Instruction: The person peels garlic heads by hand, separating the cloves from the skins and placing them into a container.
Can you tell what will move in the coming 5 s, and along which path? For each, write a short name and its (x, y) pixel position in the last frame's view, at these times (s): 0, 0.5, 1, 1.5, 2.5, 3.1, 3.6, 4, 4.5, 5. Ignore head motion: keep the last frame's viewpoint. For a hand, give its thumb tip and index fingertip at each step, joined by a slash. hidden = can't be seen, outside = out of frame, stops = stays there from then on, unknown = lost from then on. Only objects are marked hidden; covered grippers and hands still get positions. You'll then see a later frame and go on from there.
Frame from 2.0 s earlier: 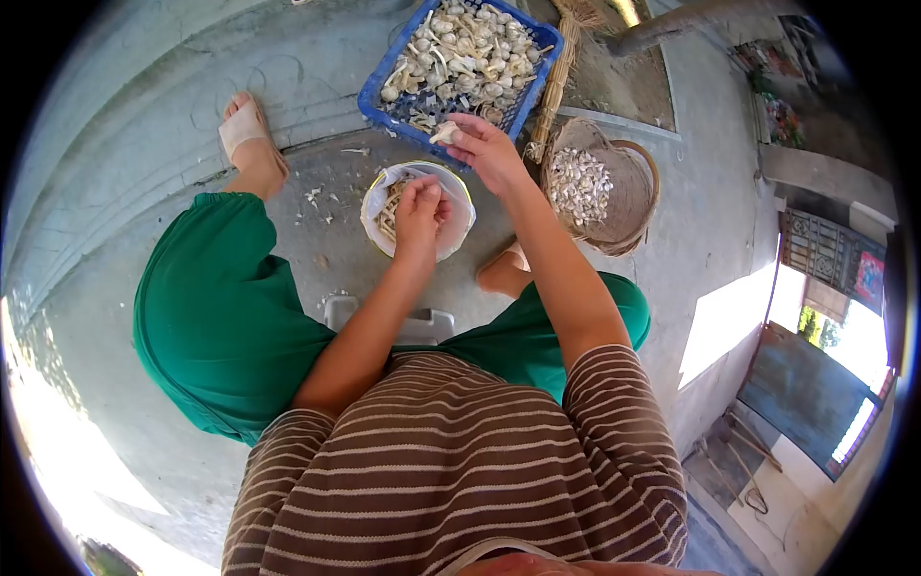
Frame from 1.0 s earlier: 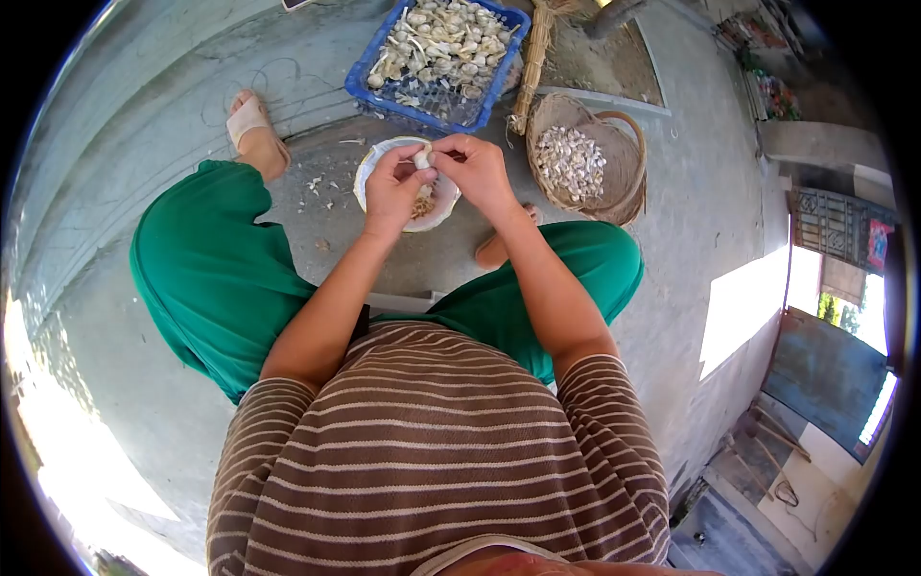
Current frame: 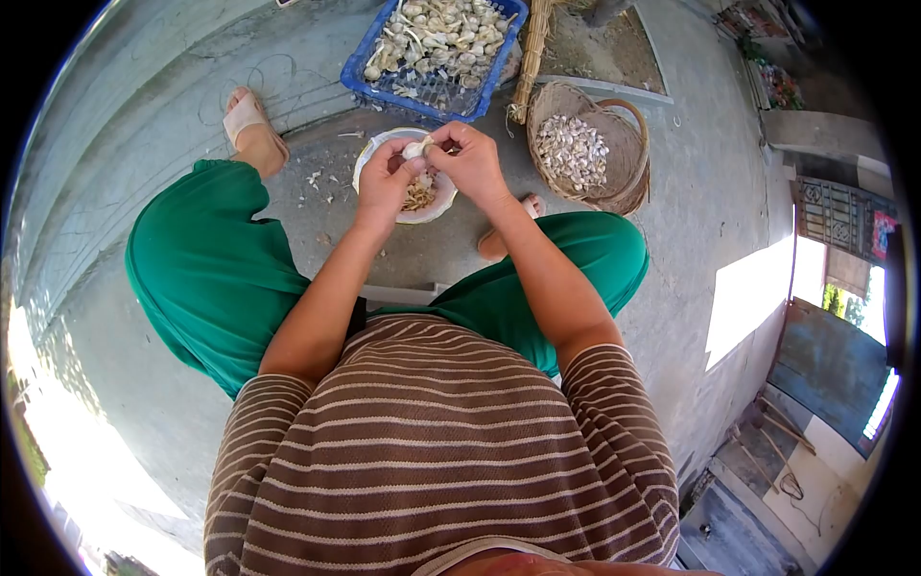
left hand: (423, 160)/(419, 143) (414, 150)/(420, 139) (413, 162)/(416, 148) (398, 150)/(404, 140) (399, 144)/(402, 127) (405, 142)/(411, 143) (420, 156)/(416, 157) (420, 155)/(418, 156) (407, 148)/(406, 151) (412, 148)/(413, 153)

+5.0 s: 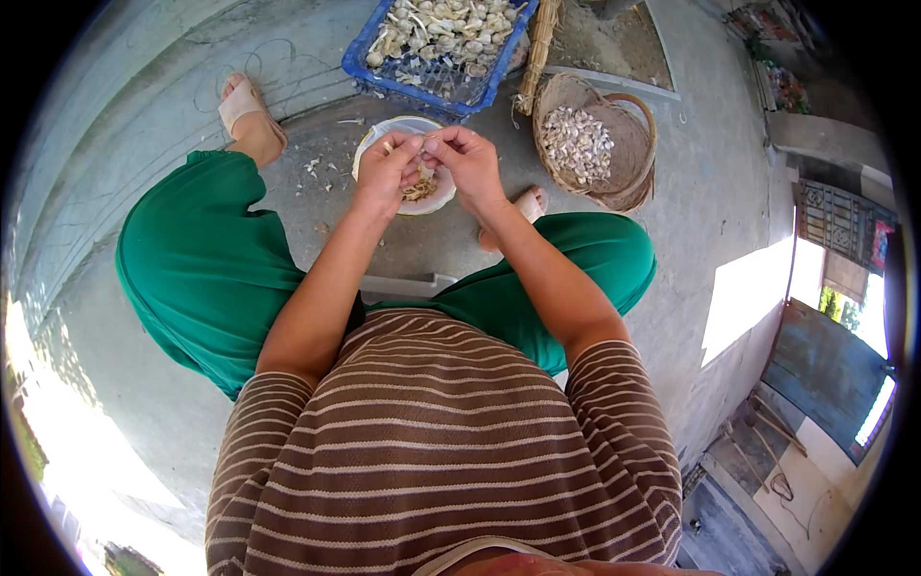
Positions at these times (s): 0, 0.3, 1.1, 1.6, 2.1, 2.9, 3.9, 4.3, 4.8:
small white garlic head: (423, 148) (421, 141) (430, 141) (434, 146) (428, 145) (433, 141) (430, 144) (400, 148) (424, 151)
left hand: (417, 140)/(417, 145) (411, 133)/(413, 138) (432, 147)/(431, 133) (426, 148)/(427, 137) (426, 149)/(425, 139) (433, 148)/(429, 158) (407, 149)/(407, 145) (414, 161)/(405, 138) (431, 161)/(427, 152)
right hand: (429, 142)/(429, 141) (439, 133)/(431, 126) (484, 117)/(476, 125) (442, 139)/(443, 145) (431, 143)/(437, 143) (438, 137)/(432, 136) (431, 145)/(425, 139) (509, 125)/(502, 121) (430, 151)/(430, 145)

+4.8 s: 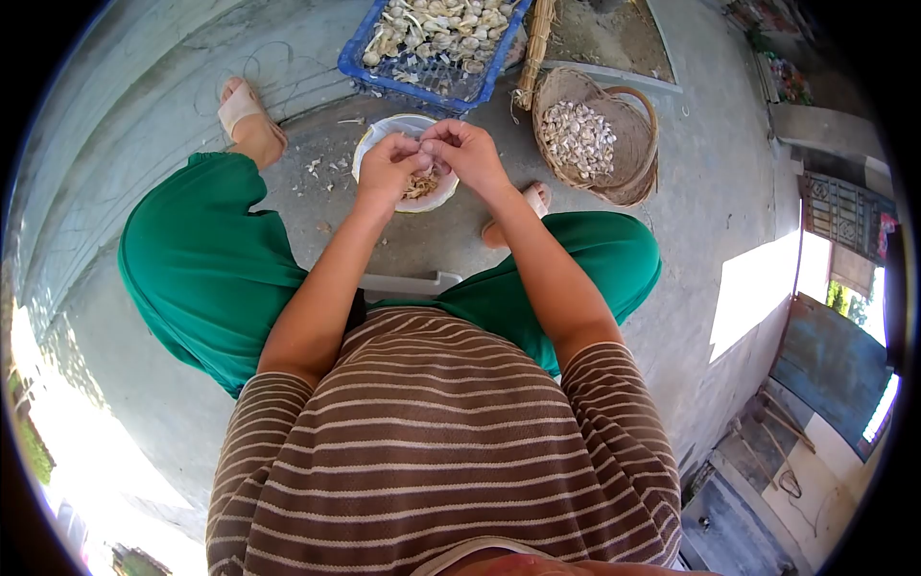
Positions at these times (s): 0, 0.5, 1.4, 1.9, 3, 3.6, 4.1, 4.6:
left hand: (427, 157)/(422, 148) (415, 143)/(414, 136) (417, 145)/(419, 138) (414, 137)/(421, 133) (417, 140)/(420, 151) (413, 145)/(420, 137) (425, 130)/(434, 141) (416, 127)/(425, 134)
right hand: (426, 147)/(425, 141) (423, 148)/(426, 141) (422, 156)/(435, 144) (448, 129)/(443, 132) (447, 137)/(437, 136) (596, 123)/(579, 115) (467, 62)/(463, 58) (462, 70)/(459, 66)

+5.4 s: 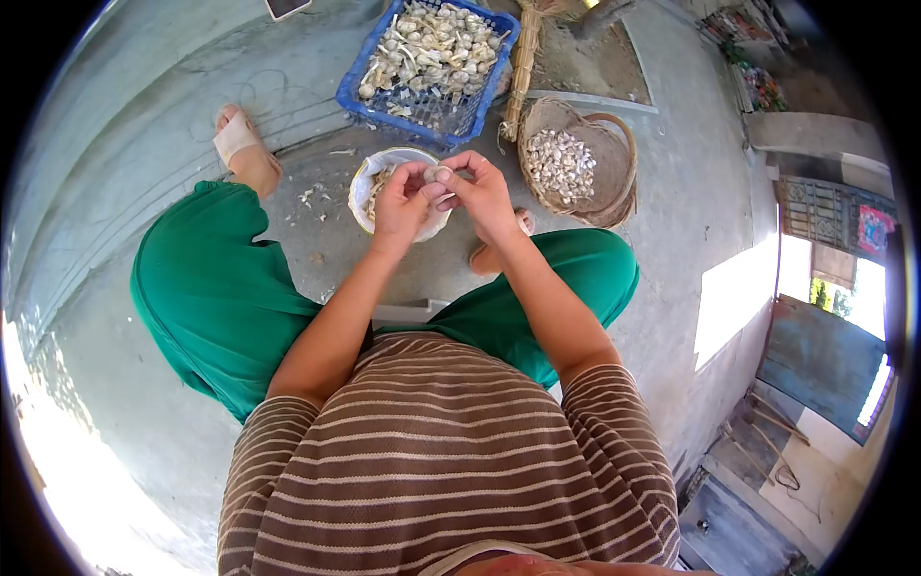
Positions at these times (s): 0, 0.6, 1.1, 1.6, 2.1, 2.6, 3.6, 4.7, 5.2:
round greyish garlic head: (435, 176) (431, 196) (437, 181) (429, 184) (427, 182) (435, 183) (439, 178) (428, 175) (417, 183)
left hand: (436, 184)/(430, 170) (428, 199)/(432, 185) (436, 193)/(434, 170) (424, 195)/(425, 179) (409, 175)/(420, 170) (411, 174)/(426, 172) (428, 186)/(430, 169) (416, 173)/(428, 165) (403, 173)/(420, 177)
right hand: (442, 170)/(444, 167) (444, 187)/(443, 191) (448, 190)/(441, 175) (431, 190)/(429, 178) (430, 185)/(429, 178) (448, 180)/(440, 176) (444, 183)/(442, 173) (430, 179)/(436, 182) (433, 179)/(431, 180)

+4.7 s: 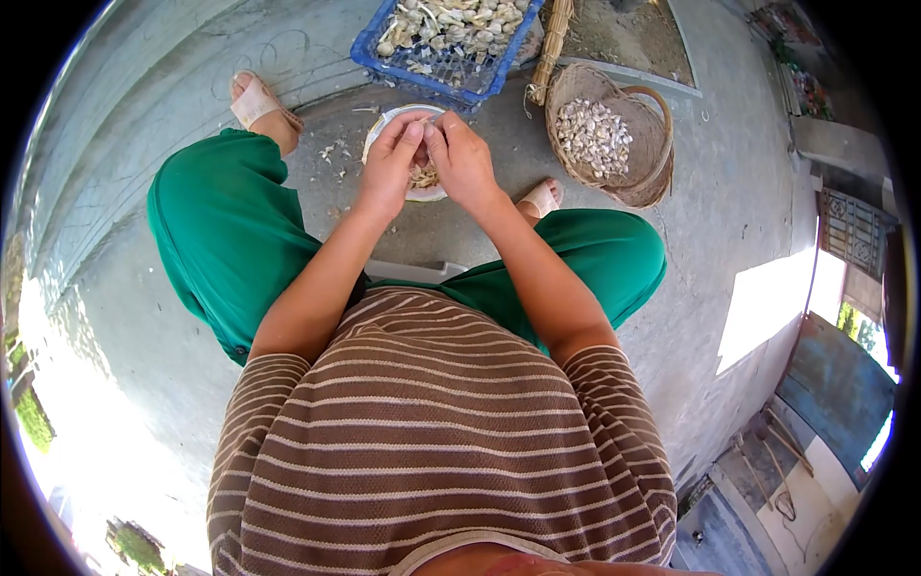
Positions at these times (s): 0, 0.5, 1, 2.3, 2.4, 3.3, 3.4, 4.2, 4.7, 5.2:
left hand: (414, 124)/(429, 116) (400, 124)/(419, 128) (411, 131)/(415, 142) (415, 127)/(420, 129) (416, 127)/(422, 127) (431, 134)/(429, 119) (431, 138)/(430, 124) (422, 143)/(423, 131) (430, 135)/(434, 134) (415, 128)/(424, 132)
right hand: (428, 130)/(437, 134) (435, 131)/(434, 133) (425, 135)/(422, 133) (450, 123)/(447, 126) (438, 137)/(439, 139) (443, 127)/(443, 126) (442, 130)/(444, 128) (430, 144)/(436, 141) (452, 130)/(446, 127) (454, 124)/(444, 129)

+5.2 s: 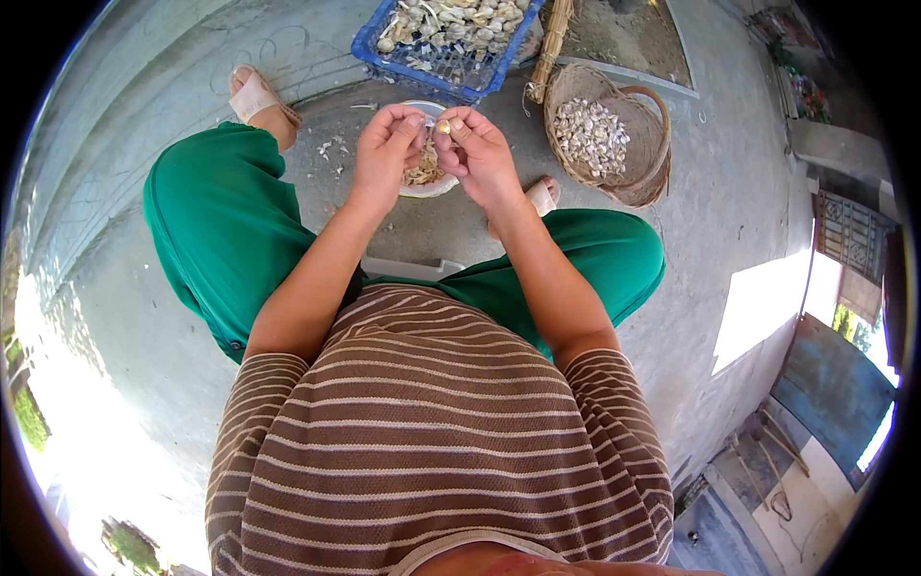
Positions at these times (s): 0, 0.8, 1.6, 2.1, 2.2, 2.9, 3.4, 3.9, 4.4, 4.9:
white garlic head with long stem: hidden (401, 32) (401, 32) (399, 37) (401, 43) (428, 135) (422, 137) (418, 144) stops
left hand: (416, 121)/(425, 125) (395, 103)/(431, 102) (427, 119)/(433, 112) (400, 113)/(406, 102) (402, 111)/(406, 100) (424, 127)/(431, 125) (404, 127)/(426, 125) (423, 150)/(421, 131) (397, 130)/(413, 125) (399, 129)/(418, 131)
right hand: (455, 117)/(445, 122) (445, 118)/(449, 120) (436, 48)/(433, 44) (422, 32)/(420, 26) (429, 33)/(427, 28) (428, 132)/(432, 131) (436, 130)/(435, 133) (430, 141)/(429, 139) stops

